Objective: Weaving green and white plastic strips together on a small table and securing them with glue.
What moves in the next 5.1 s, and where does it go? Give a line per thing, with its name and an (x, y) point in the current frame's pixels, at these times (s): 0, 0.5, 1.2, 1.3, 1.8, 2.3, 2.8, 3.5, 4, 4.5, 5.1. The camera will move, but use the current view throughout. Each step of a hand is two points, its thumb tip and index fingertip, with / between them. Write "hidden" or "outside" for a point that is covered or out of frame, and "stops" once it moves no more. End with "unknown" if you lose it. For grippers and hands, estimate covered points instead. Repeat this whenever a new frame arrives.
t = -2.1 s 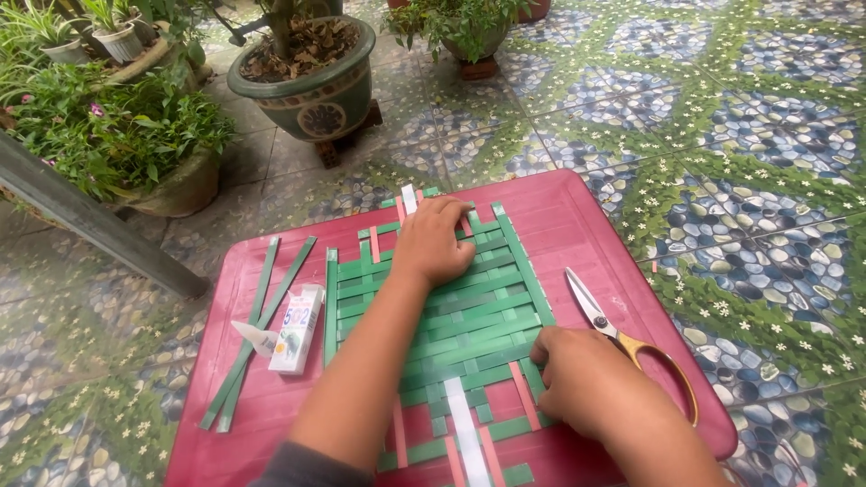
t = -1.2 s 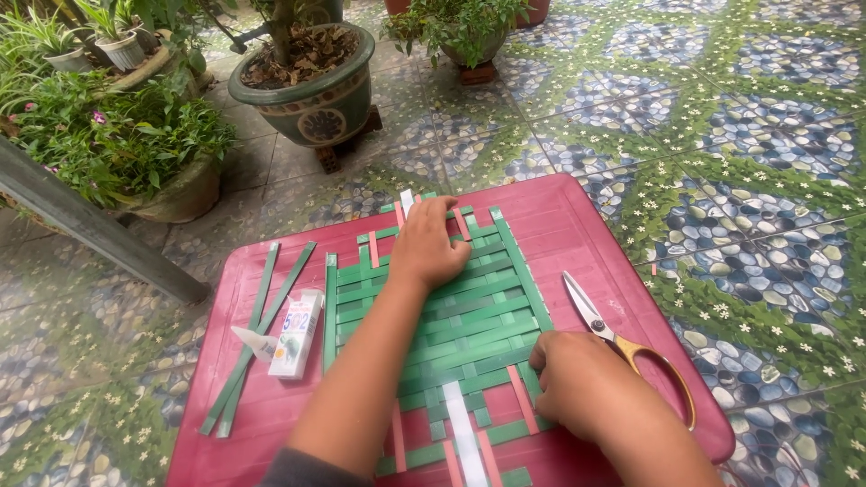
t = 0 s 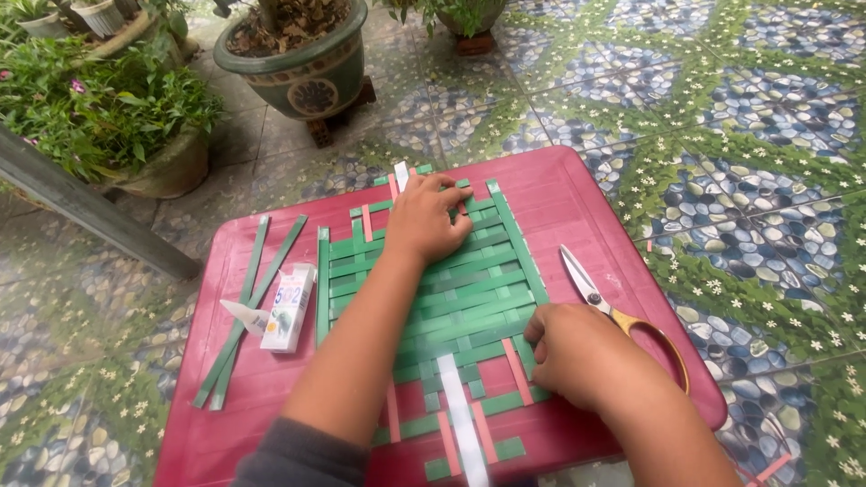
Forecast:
left hand: (460, 216)/(466, 195) (460, 216)/(467, 194) (460, 216)/(466, 195) (460, 216)/(466, 194) (460, 215)/(466, 194) (456, 216)/(463, 194) (382, 329)/(387, 282) (363, 422)/(364, 378) (358, 419)/(358, 394) (357, 418)/(359, 381) (360, 420)/(359, 379)
right hand: (550, 375)/(535, 349) (551, 370)/(535, 348) (552, 363)/(536, 346) (551, 363)/(535, 346) (555, 354)/(535, 346) (548, 358)/(535, 347) (529, 321)/(525, 312) (488, 347)/(488, 337) (491, 342)/(495, 331) (469, 366)/(466, 346) (437, 404)/(435, 379)

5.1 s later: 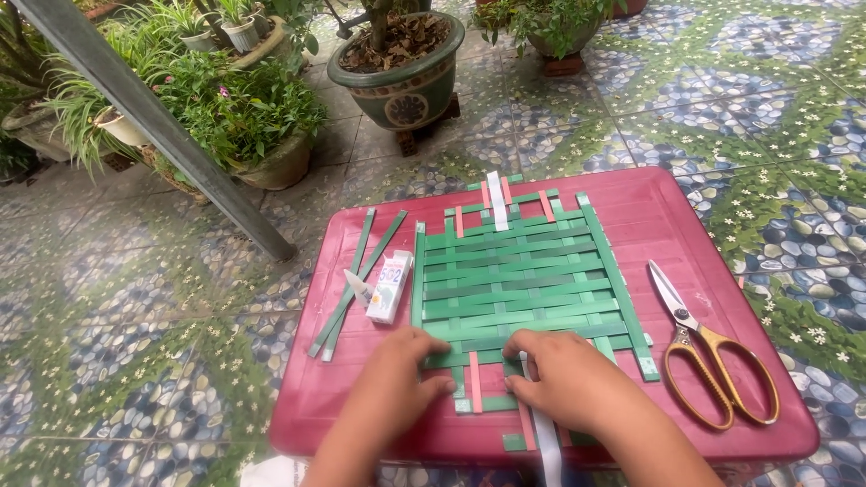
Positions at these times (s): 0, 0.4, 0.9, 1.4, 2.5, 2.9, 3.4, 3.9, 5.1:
left hand: (445, 388)/(446, 352) (448, 388)/(445, 334) (453, 392)/(445, 311) (450, 378)/(450, 287) (452, 317)/(460, 233) (454, 305)/(461, 230) (454, 308)/(461, 232) (457, 308)/(462, 233) (408, 321)/(400, 296)
right hand: (518, 385)/(515, 363) (515, 384)/(514, 359) (520, 386)/(515, 356) (519, 389)/(512, 358) (518, 387)/(515, 361) (473, 411)/(463, 396) (478, 411)/(466, 393) (481, 413)/(471, 394) (525, 322)/(527, 328)

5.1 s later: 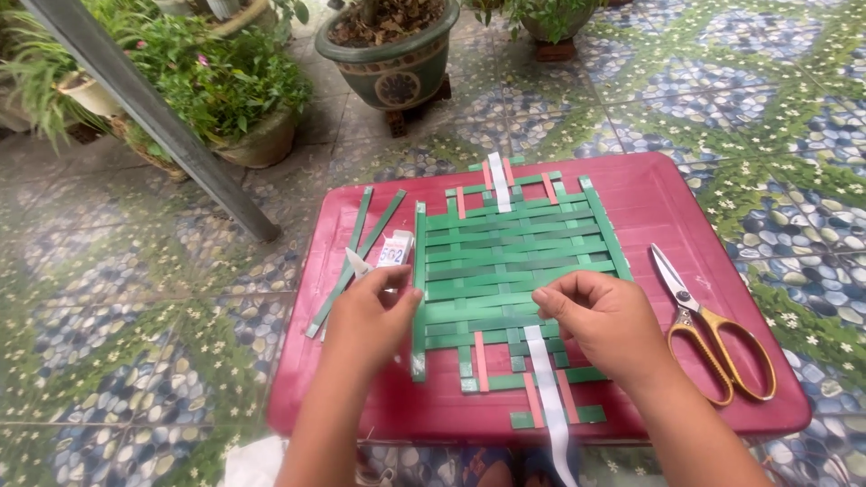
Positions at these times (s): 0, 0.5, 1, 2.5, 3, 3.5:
left hand: (418, 297)/(407, 273) (451, 354)/(475, 341) (453, 374)/(476, 359) unknown
right hand: (541, 299)/(541, 306) (517, 401)/(492, 377) (506, 422)/(497, 408) (568, 299)/(532, 291) (560, 308)/(528, 299) (605, 278)/(572, 265)

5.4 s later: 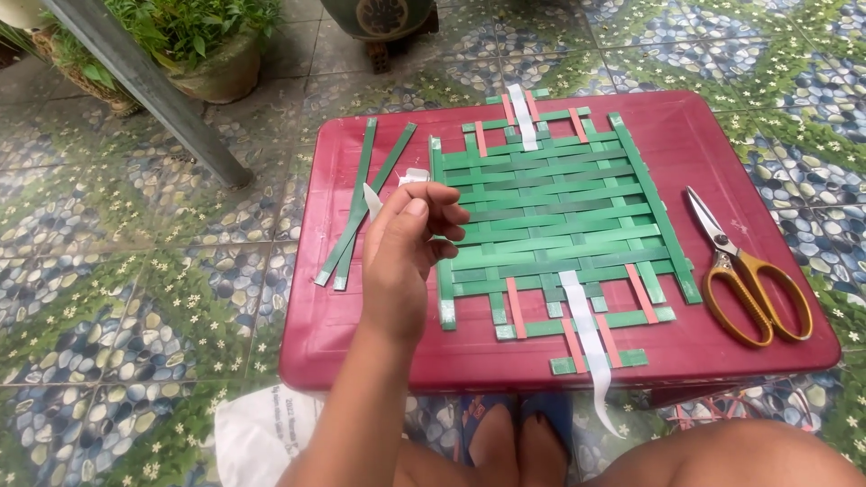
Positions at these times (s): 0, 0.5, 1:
right hand: (772, 358)/(744, 369) (826, 304)/(791, 308) unknown

